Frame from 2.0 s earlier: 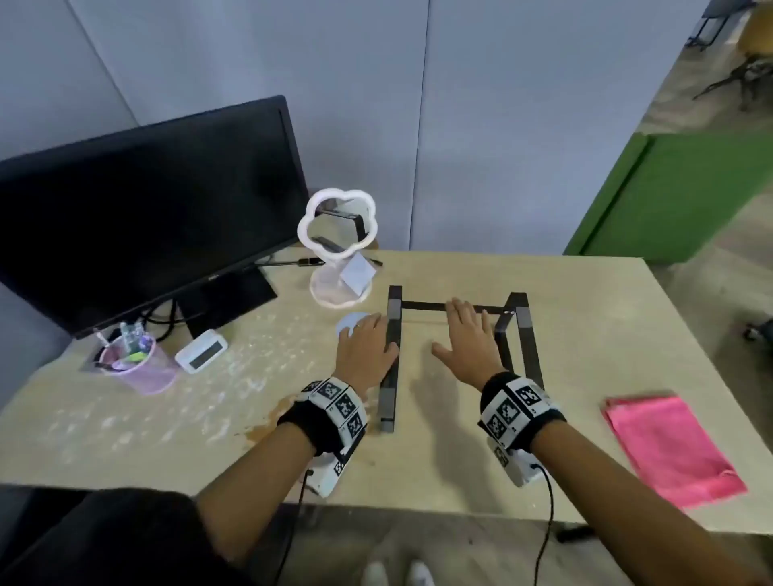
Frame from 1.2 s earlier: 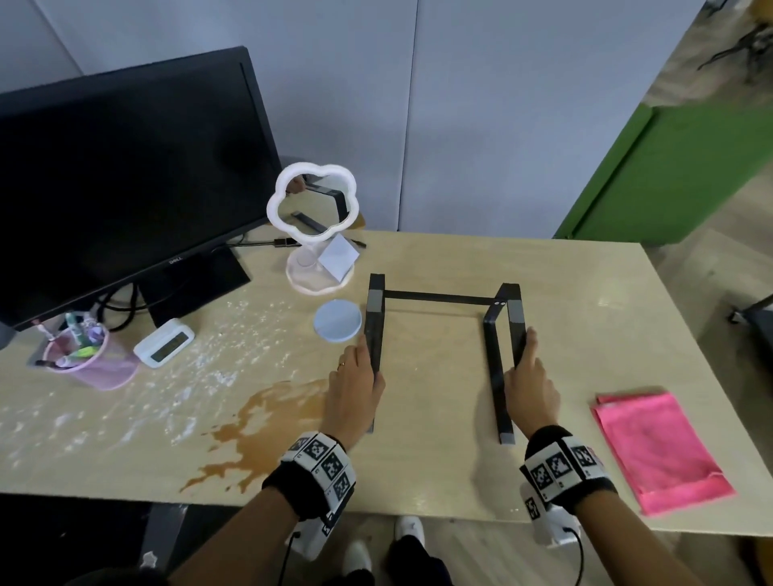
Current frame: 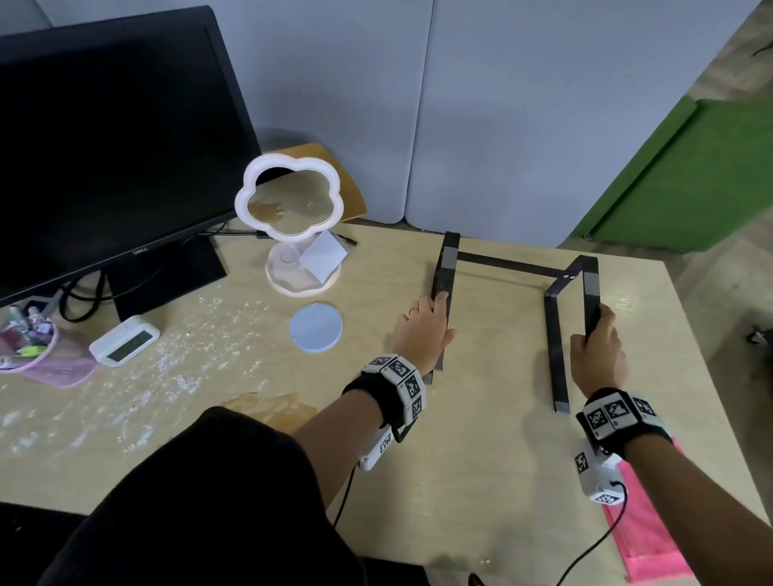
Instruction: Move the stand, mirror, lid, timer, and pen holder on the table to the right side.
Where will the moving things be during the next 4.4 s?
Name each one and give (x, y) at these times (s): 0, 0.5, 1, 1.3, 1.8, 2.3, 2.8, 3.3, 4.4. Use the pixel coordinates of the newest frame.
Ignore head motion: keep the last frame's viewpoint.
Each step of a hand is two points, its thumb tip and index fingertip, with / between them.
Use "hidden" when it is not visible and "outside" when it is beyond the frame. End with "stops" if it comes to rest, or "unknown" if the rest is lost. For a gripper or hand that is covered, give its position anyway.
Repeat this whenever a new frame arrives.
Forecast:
flower-shaped pink mirror: (294, 224) (294, 224) (294, 224) (299, 231) (355, 151) (570, 175) (525, 298) stops
left hand: (453, 330)/(439, 292) (355, 301)/(351, 286) (249, 252)/(222, 214) (243, 220)/(242, 204) (291, 286)/(276, 252) (377, 399)/(381, 340) (386, 420)/(390, 363) (368, 407)/(365, 353) (311, 381)/(287, 326)
right hand: (583, 338)/(603, 313) (446, 242)/(461, 215) (302, 182)/(306, 135) (309, 182)/(303, 178) (389, 81)/(390, 66) (665, 84)/(674, 73) (583, 265)/(579, 258) (498, 246)/(495, 209) (293, 348)/(320, 308)

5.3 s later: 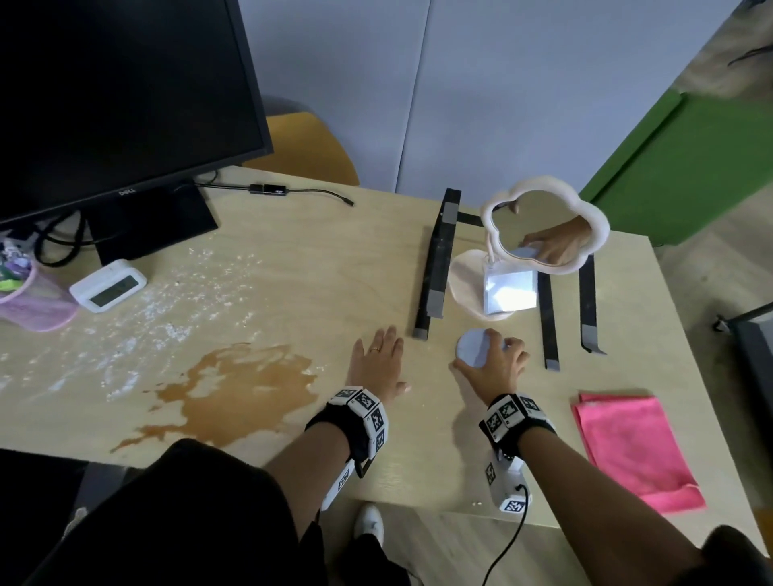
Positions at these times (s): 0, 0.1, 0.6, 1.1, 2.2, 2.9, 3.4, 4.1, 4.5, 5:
white digital timer: (109, 286) (109, 286) (109, 286) (109, 286) (307, 305) (464, 375) (491, 388) stops
pink mesh pen holder with pens: (33, 294) (33, 294) (33, 294) (33, 294) (33, 294) (33, 294) (33, 294) (27, 294) (25, 289) (142, 243)
left hand: (407, 381)/(398, 335) (405, 382)/(398, 336) (338, 375)/(326, 335) (133, 371)/(106, 340) (263, 365)/(252, 330) (397, 424)/(381, 361) (339, 381)/(332, 342) (66, 320)/outside (43, 282)/outside (153, 244)/(90, 214)
right hand: (452, 365)/(487, 335) (453, 365)/(488, 336) (395, 354)/(404, 331) (190, 304)/(175, 272) (311, 315)/(312, 295) (475, 398)/(479, 386) (397, 353)/(395, 344) (277, 317)/(290, 288) (274, 310)/(286, 282) (238, 296)/(260, 237)

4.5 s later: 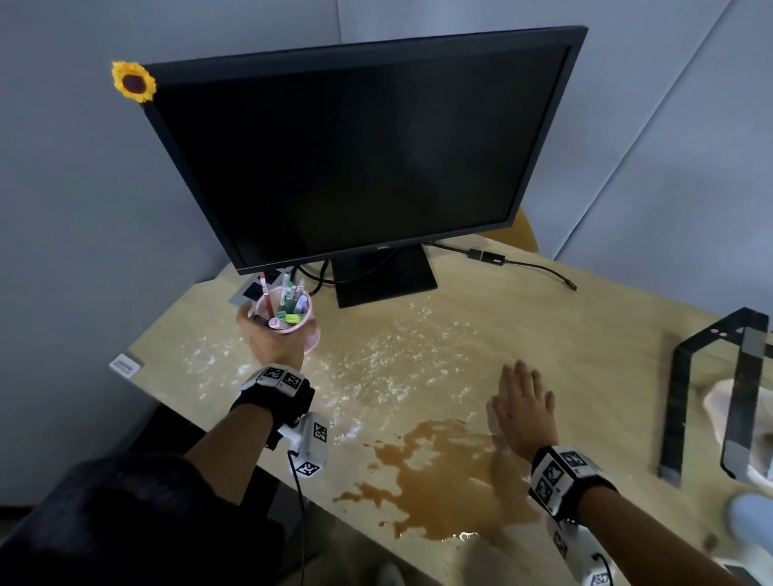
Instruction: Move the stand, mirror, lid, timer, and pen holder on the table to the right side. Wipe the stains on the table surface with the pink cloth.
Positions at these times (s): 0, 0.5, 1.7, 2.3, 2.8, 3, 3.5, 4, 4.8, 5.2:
pink mesh pen holder with pens: (289, 315) (396, 301) (699, 528) outside (770, 563) stops
pink cloth: outside outside outside outside outside outside outside outside outside (562, 523)
left hand: (316, 320)/(257, 304) (425, 313)/(378, 274) outside/(610, 470) outside/(626, 496) outside outside outside outside outside (520, 482)/(503, 446)
right hand: (497, 394)/(509, 365) (477, 377)/(510, 321) (663, 546)/(723, 521) (746, 575)/outside outside outside outside outside outside (585, 499)/(568, 484)

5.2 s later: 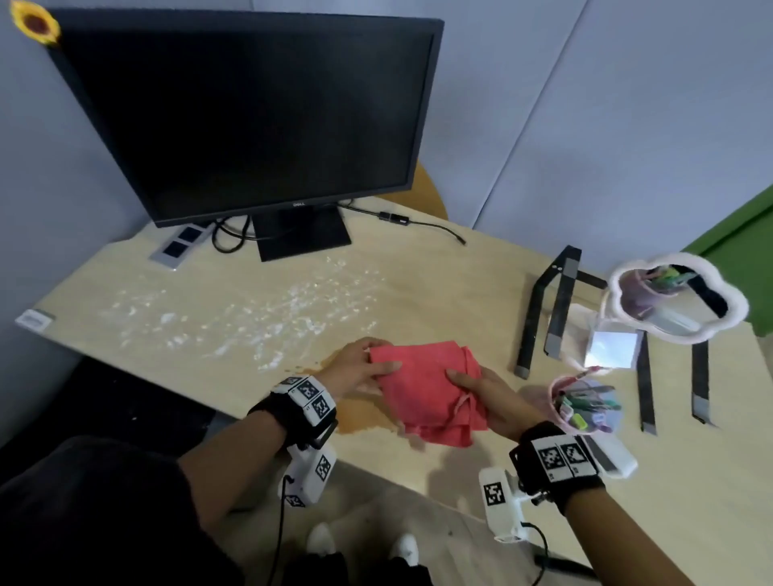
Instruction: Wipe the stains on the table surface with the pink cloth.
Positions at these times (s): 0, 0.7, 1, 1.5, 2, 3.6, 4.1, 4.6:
pink cloth: (429, 390) (482, 355) (446, 376) (438, 377) (402, 397) (324, 387) (313, 393) (302, 399)
left hand: (401, 368)/(393, 350) (320, 355)/(322, 334) (286, 377)/(267, 339) (275, 368)/(255, 342) (281, 367)/(252, 339) (270, 359)/(249, 337) (234, 368)/(227, 345) (232, 366)/(225, 344)
right hand: (445, 372)/(438, 369) (486, 329)/(477, 326) (435, 353)/(423, 343) (431, 361)/(425, 341) (391, 382)/(387, 360) (313, 379)/(296, 363) unknown

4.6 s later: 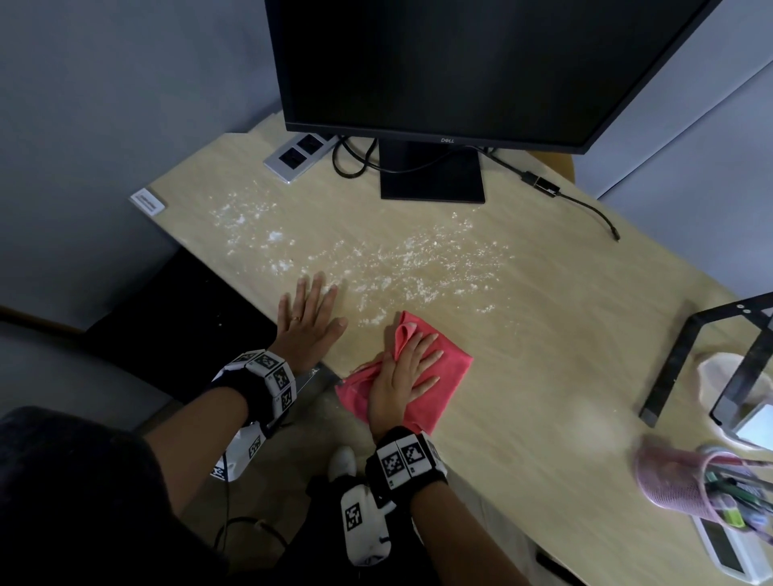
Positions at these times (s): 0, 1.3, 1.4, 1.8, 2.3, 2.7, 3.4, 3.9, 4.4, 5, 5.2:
pink cloth: (408, 377) (414, 355) (415, 352) (408, 360) (500, 366) (477, 364) (480, 358) (514, 355) (531, 303) (504, 239) (484, 228)
left hand: (344, 319)/(330, 284) (343, 317)/(336, 283) (344, 317)/(335, 282) (344, 317)/(332, 289) (346, 318)/(327, 284) (348, 320)/(329, 287) (342, 318)/(333, 282) (289, 278)/(264, 266) (282, 281)/(261, 251) stops
right hand: (394, 355)/(422, 329) (381, 399)/(415, 343) (390, 389)/(407, 351) (395, 377)/(387, 370) (538, 347)/(515, 348) (486, 354)/(476, 338) (463, 364)/(479, 329) (503, 351)/(532, 340) (519, 295)/(548, 286) (491, 236)/(517, 224) (469, 226)/(492, 208)

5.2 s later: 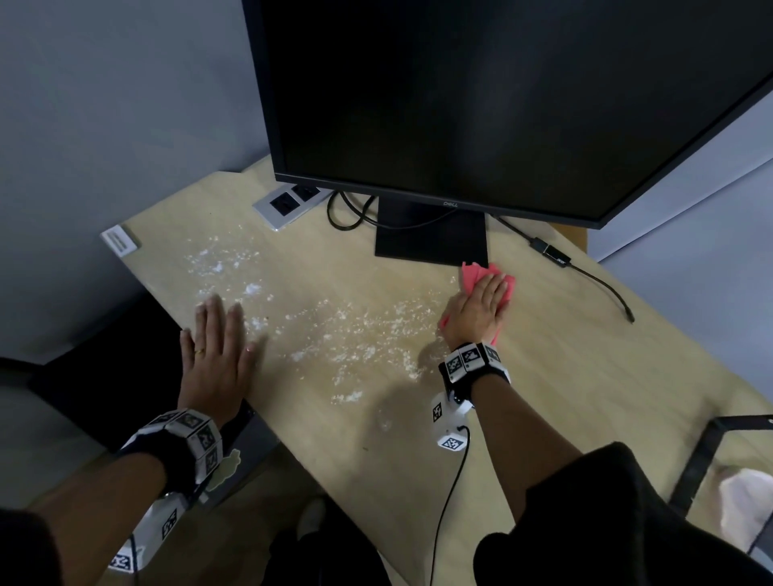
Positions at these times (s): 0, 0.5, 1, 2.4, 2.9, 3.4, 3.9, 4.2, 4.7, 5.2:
pink cloth: (483, 297) (436, 295) (380, 312) (440, 359) (366, 362) (418, 409) (348, 336) (291, 297) (304, 247) (258, 246)
left hand: (251, 342)/(232, 309) (255, 339)/(232, 308) (261, 333)/(234, 312) (280, 335)/(265, 300) (278, 328)/(264, 302) (227, 331)/(209, 297) (226, 324)/(210, 299) (226, 322)/(215, 301) (198, 292)/(188, 290) (192, 289)/(178, 277)
right hand: (467, 293)/(494, 276) (417, 296)/(440, 267) (363, 318)/(367, 282) (424, 370)/(424, 345) (373, 351)/(362, 328) (407, 403)/(432, 373) (325, 330)/(357, 306) (273, 298)/(273, 282) (299, 229)/(295, 213) (245, 237)/(240, 212)

